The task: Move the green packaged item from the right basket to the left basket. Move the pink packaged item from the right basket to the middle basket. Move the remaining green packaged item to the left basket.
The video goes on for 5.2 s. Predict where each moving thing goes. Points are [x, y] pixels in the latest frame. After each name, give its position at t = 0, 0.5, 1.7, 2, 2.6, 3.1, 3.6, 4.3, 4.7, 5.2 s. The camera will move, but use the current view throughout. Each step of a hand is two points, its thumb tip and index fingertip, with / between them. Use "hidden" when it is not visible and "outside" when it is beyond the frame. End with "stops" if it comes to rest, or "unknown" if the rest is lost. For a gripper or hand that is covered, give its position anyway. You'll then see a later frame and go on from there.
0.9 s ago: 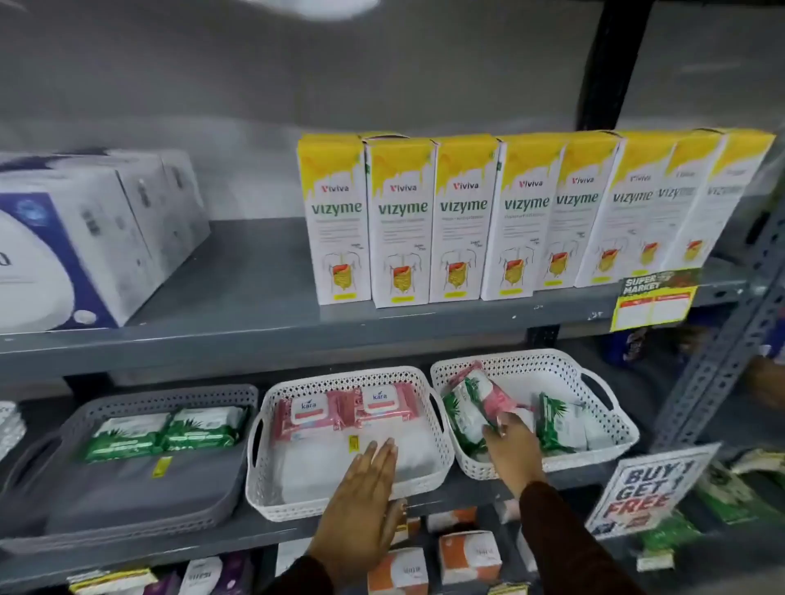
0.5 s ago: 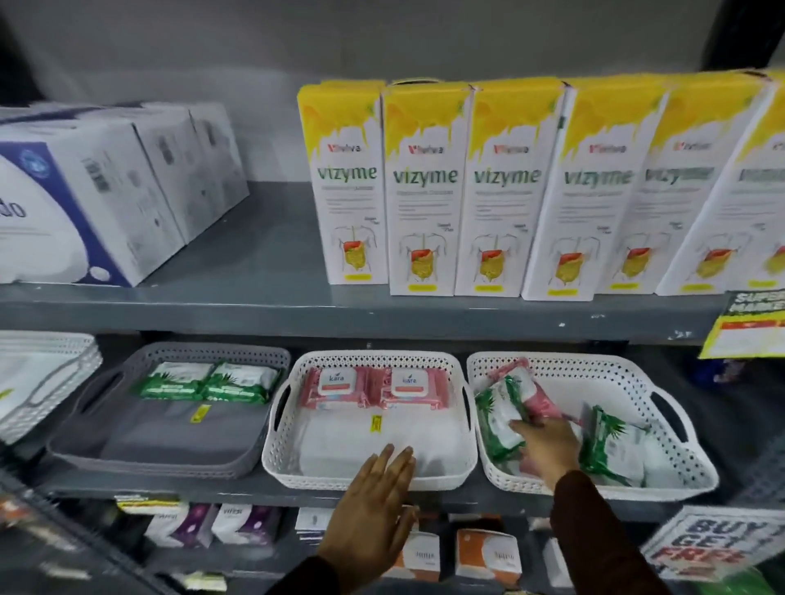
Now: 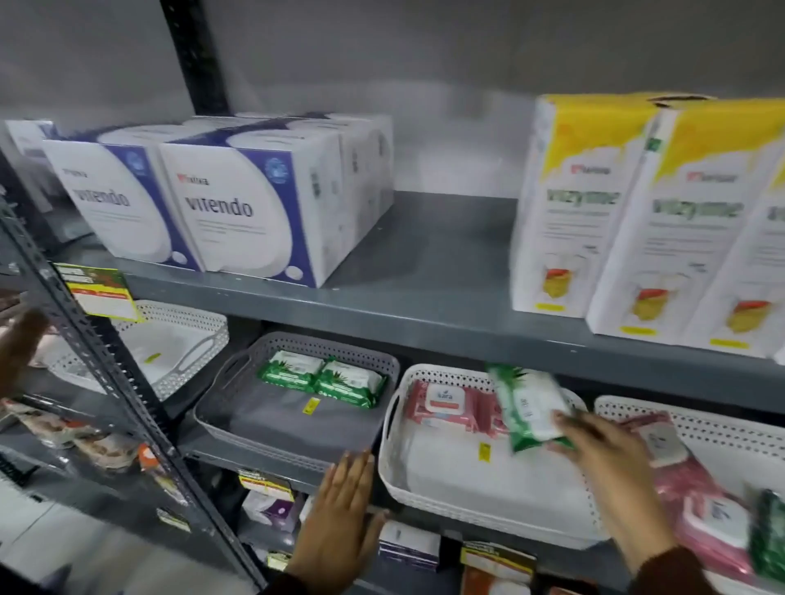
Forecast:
green wet wipes pack: [530, 407] [330, 394] [336, 400] stops
pink Kara wipes pack: [714, 530] hidden [712, 531] [709, 452] [531, 460] stops
pink Kara wipes pack: [662, 451] [662, 451] [662, 451] [662, 451] [662, 451] [642, 465] [512, 401] [450, 456] stops
green wet wipes pack: [770, 535] [770, 535] [770, 535] [770, 535] [770, 535] [770, 535] [770, 535] outside [750, 500] [449, 388]
left hand: [386, 513]/[371, 460] [288, 496]/[291, 455] [516, 548]/[507, 493] [522, 569]/[505, 493] [516, 584]/[503, 493] [500, 557]/[493, 486] [442, 502]/[438, 458] [522, 535]/[503, 478] [519, 534]/[505, 482] [338, 453]/[321, 412]
right hand: [555, 422]/[560, 418] [334, 413]/[344, 410] [695, 506]/[754, 518] [676, 460]/[737, 460] [582, 446]/[580, 438] [629, 461]/[677, 461] [495, 416]/[521, 395] [737, 514]/[778, 515] [736, 504]/outside [427, 407]/[455, 371]

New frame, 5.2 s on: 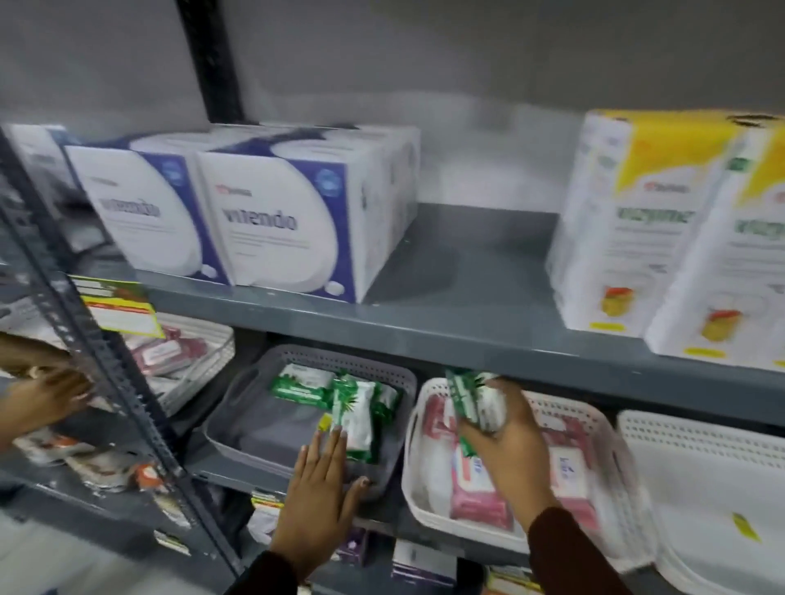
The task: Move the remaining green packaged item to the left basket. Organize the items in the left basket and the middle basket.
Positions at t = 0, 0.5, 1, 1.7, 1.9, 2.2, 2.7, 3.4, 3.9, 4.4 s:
green wet wipes pack: [355, 417] [355, 417] [345, 411] [346, 425] stops
pink Kara wipes pack: [569, 478] [569, 478] [569, 478] [569, 478] [569, 478] [569, 478] [555, 489] [538, 477] [529, 484] [563, 481]
pink Kara wipes pack: [477, 482] [477, 482] [477, 482] [477, 482] [477, 482] [477, 482] [471, 489] [471, 464] [468, 471] [468, 463]
green wet wipes pack: [476, 405] [285, 402] [282, 397] [289, 414] [284, 410] [281, 416] stops
left hand: [364, 474]/[344, 430] [250, 453]/[241, 438] [284, 412]/[299, 380] [278, 424]/[302, 402] [299, 419]/[312, 393] [413, 431]/[429, 429] [456, 495]/[479, 468] [481, 480]/[485, 438] [476, 437]/[469, 402] [449, 406]/[450, 380]
right hand: [457, 425]/[485, 387] [305, 414]/[294, 396] [316, 416]/[360, 393] [362, 443]/[335, 401] [349, 431]/[347, 393] [485, 442]/[497, 427] [564, 514]/[545, 459] [560, 504]/[524, 454] [523, 449]/[527, 419] [500, 429]/[510, 401]

